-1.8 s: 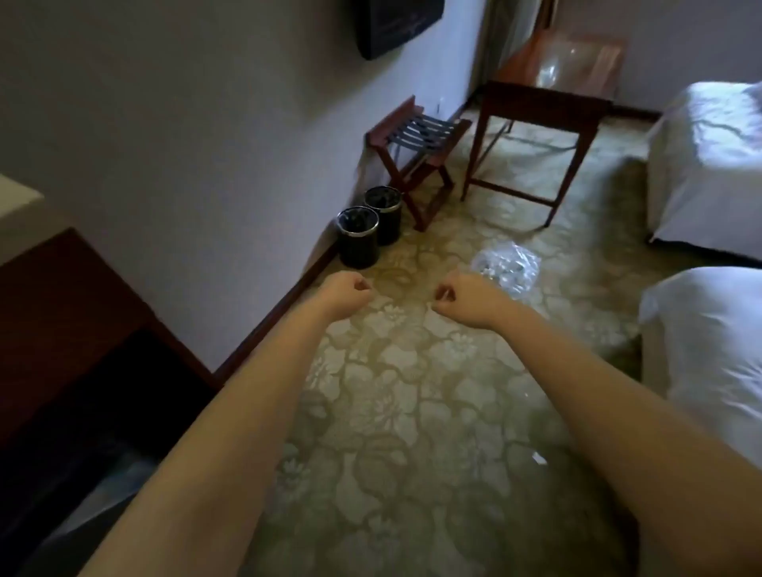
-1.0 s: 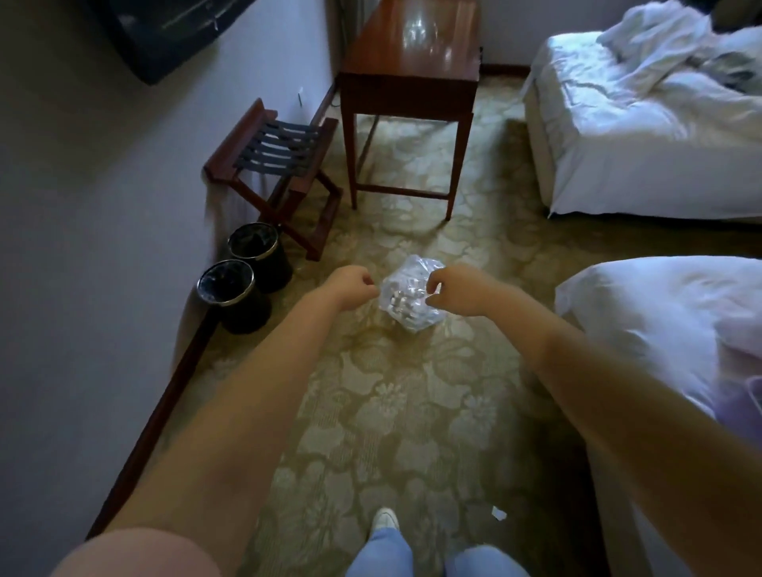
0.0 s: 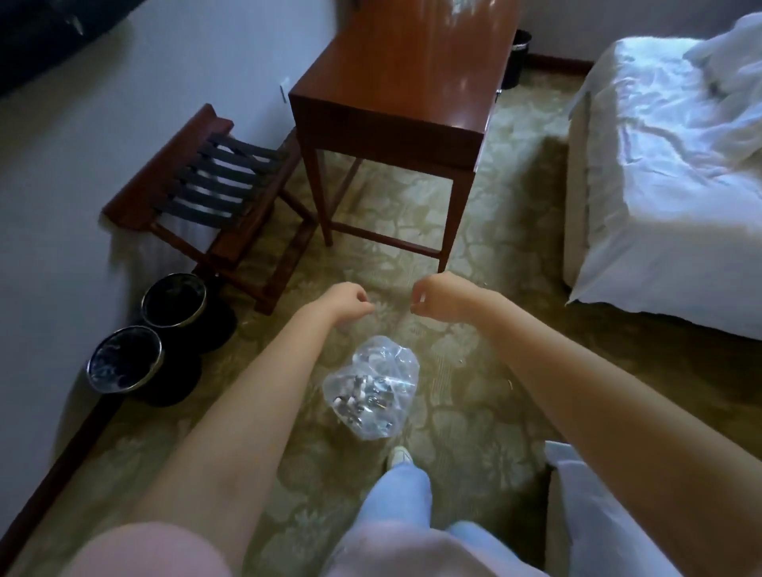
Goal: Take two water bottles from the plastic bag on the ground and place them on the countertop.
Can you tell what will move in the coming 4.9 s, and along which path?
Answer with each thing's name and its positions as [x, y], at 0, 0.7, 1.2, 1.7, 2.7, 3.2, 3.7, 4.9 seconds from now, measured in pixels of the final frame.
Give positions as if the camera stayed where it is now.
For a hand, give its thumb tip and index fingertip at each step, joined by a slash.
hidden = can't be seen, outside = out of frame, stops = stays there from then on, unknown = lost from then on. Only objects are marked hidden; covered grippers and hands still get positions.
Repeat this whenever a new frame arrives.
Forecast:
clear water bottle with white cap: hidden hidden hidden [373, 401] [369, 399] [370, 395] [368, 421] hidden
clear water bottle with white cap: hidden hidden hidden [377, 390] [383, 377] [377, 356] [365, 370] hidden
left hand: [375, 304]/[369, 305] [333, 319]/[331, 325] [360, 403]/[364, 404] [363, 395]/[353, 396] [368, 392]/[361, 397] [363, 398]/[348, 394] [362, 432]/[349, 434] unknown
right hand: [413, 303]/[415, 303] [360, 267]/[360, 273] [367, 369]/[365, 368] [375, 384]/[358, 386] [378, 382]/[370, 377] [369, 359]/[357, 353] [357, 382]/[339, 375] unknown

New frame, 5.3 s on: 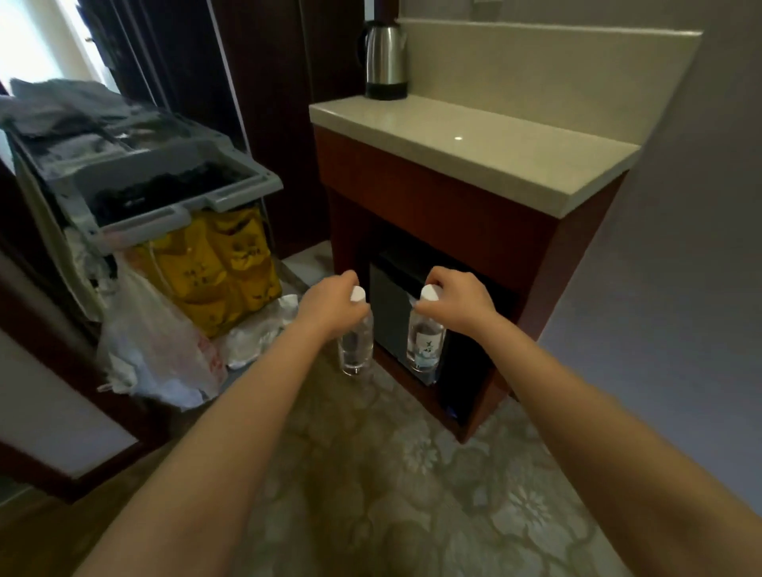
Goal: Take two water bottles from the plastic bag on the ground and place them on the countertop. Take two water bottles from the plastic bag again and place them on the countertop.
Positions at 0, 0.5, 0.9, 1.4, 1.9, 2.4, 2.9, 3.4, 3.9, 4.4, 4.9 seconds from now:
clear water bottle with white cap: [355, 334] [359, 160] [360, 69] [399, 55] [427, 71] [428, 70] [422, 66] [422, 66] [422, 66] hidden hidden
clear water bottle with white cap: [426, 332] [397, 148] [393, 64] [432, 59] [452, 75] [449, 74] [443, 71] [444, 69] [444, 69] hidden hidden
left hand: [367, 300]/[356, 292] [366, 126]/[358, 121] [369, 34]/[364, 32] [415, 24]/[411, 20] [440, 40]/[439, 38] [438, 44]/[444, 41] [438, 32]/[442, 19] [451, 47]/[455, 41] [503, 86]/[515, 81] [634, 227]/[658, 227] outside
right hand: [416, 305]/[426, 294] [386, 109]/[395, 110] [389, 25]/[397, 27] [429, 25]/[441, 26] [453, 39]/[466, 43] [450, 42]/[464, 37] [444, 41]/[460, 35] [463, 53]/[463, 55] [509, 84]/[505, 86] [647, 264]/[649, 266] outside

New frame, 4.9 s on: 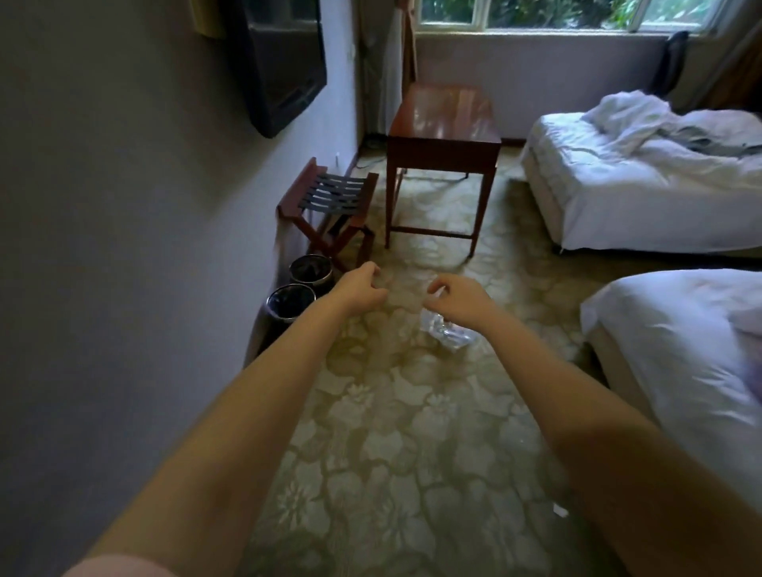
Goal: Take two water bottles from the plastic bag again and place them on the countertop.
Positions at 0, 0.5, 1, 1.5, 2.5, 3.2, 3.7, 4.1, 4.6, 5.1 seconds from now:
left hand: [390, 290]/[380, 272] [506, 223]/[490, 216] [494, 185]/[483, 186] [491, 193]/[482, 197] [465, 257]/[462, 263] [451, 307]/[448, 314] [450, 311]/[444, 315] [457, 293]/[437, 307] [448, 307]/[447, 312] [452, 312]/[452, 318]
right hand: [422, 299]/[425, 296] [526, 222]/[527, 223] [510, 185]/[509, 187] [505, 182]/[503, 186] [462, 242]/[461, 246] [455, 307]/[449, 311] [459, 315]/[452, 320] [444, 294]/[441, 290] [449, 315]/[445, 319] [447, 327]/[440, 330]

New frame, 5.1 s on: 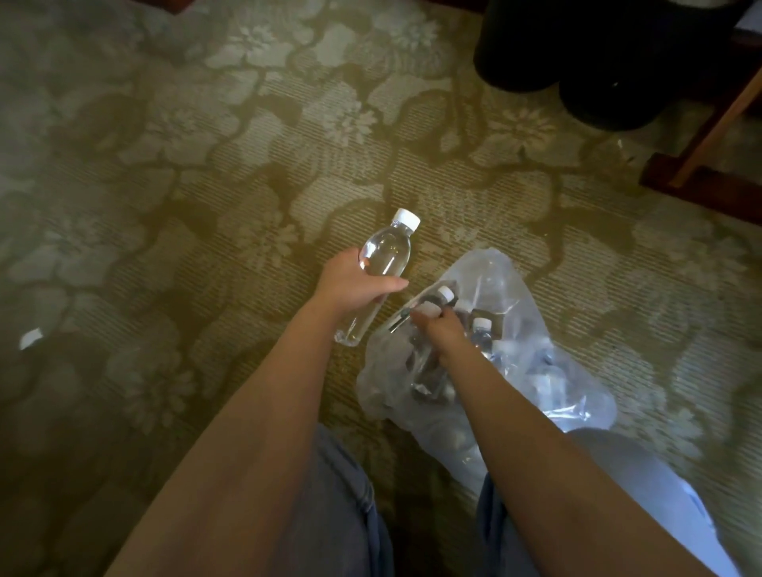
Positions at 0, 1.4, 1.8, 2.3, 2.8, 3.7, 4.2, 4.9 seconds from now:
clear water bottle with white cap: [376, 276] hidden hidden hidden hidden hidden hidden outside

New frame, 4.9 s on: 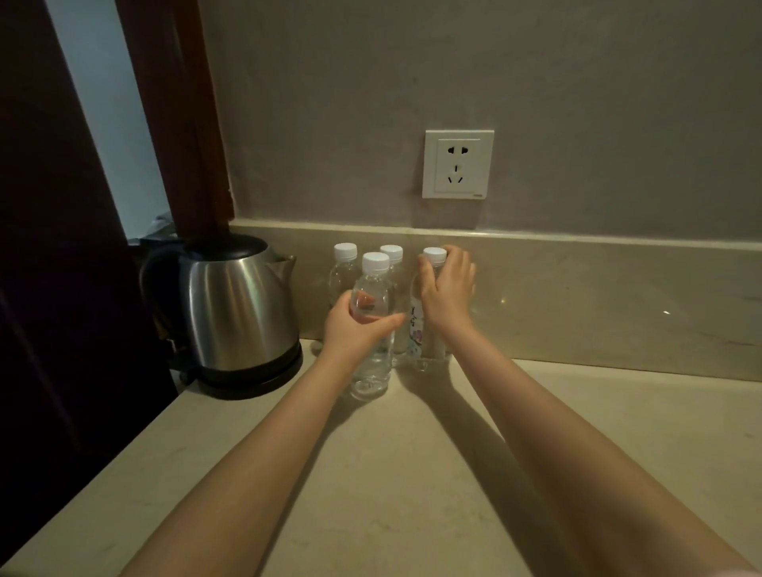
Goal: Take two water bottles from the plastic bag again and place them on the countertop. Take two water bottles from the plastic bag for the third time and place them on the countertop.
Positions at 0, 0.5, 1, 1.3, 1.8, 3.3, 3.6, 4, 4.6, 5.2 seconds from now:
clear water bottle with white cap: [373, 326] [450, 315] [479, 308] [469, 315] [471, 329] hidden hidden hidden hidden hidden
left hand: [402, 316]/[377, 299] [484, 316]/[457, 292] [437, 250]/[432, 234] [421, 264]/[429, 244] [491, 284]/[496, 272] unknown
right hand: [423, 255]/[436, 256] [446, 250]/[457, 263] [469, 243]/[487, 250] [477, 263]/[480, 280] [515, 299]/[516, 307] unknown

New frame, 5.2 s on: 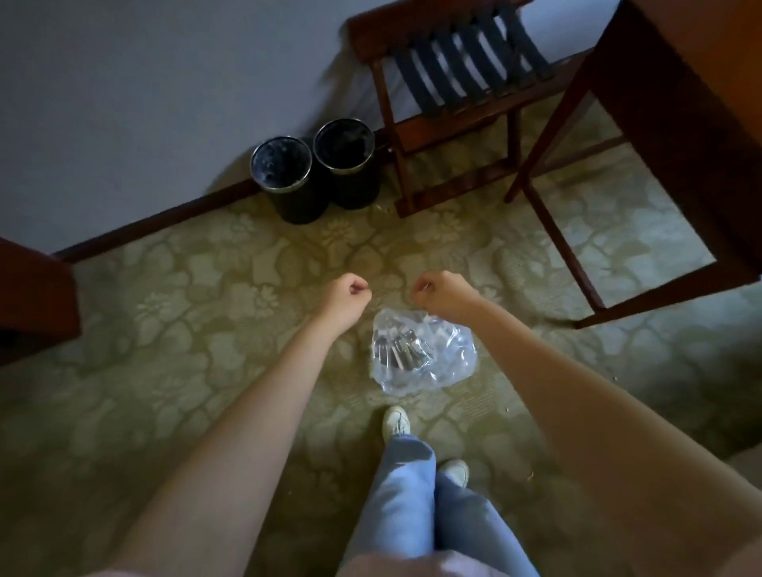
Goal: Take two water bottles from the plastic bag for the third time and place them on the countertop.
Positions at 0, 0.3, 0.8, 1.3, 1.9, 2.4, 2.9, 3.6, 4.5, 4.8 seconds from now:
clear water bottle with white cap: hidden hidden hidden [404, 358] [401, 353] [392, 349] [345, 355] [354, 369] [335, 358] [310, 365]
clear water bottle with white cap: hidden hidden hidden hidden hidden hidden [390, 354] [385, 350] [370, 333] [367, 310]
left hand: [367, 291]/[369, 288] [358, 308]/[358, 306] [390, 346]/[388, 345] [385, 352]/[382, 352] [379, 355]/[379, 355] [394, 356]/[372, 347] [358, 348]/[343, 351] [366, 361]/[349, 365] [352, 344]/[325, 357] [335, 342]/[298, 359]
right hand: [418, 294]/[415, 298] [404, 298]/[403, 303] [410, 323]/[411, 326] [398, 348]/[394, 342] [386, 343]/[390, 332] [384, 343]/[378, 338] [370, 347]/[373, 350] [372, 345]/[374, 337] [349, 325]/[353, 313] [339, 296]/[340, 283]

